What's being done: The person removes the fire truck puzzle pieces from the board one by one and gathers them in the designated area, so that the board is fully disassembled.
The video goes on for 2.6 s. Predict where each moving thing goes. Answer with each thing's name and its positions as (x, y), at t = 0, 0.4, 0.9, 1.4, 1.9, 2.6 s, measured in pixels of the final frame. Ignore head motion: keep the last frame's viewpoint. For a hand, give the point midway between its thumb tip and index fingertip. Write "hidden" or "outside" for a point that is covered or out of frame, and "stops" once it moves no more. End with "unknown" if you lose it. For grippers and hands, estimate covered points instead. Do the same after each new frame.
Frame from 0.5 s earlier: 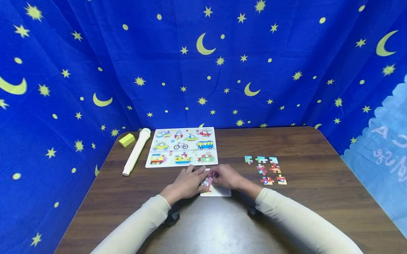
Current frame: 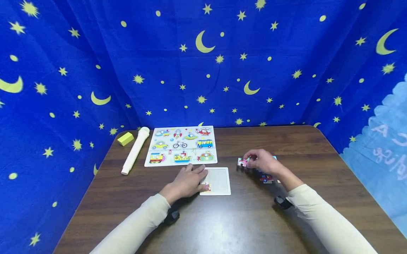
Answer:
pink and white jigsaw piece: (242, 163) (250, 168) stops
right hand: (244, 165) (252, 168) (249, 162) (211, 188) (209, 191) (209, 188)

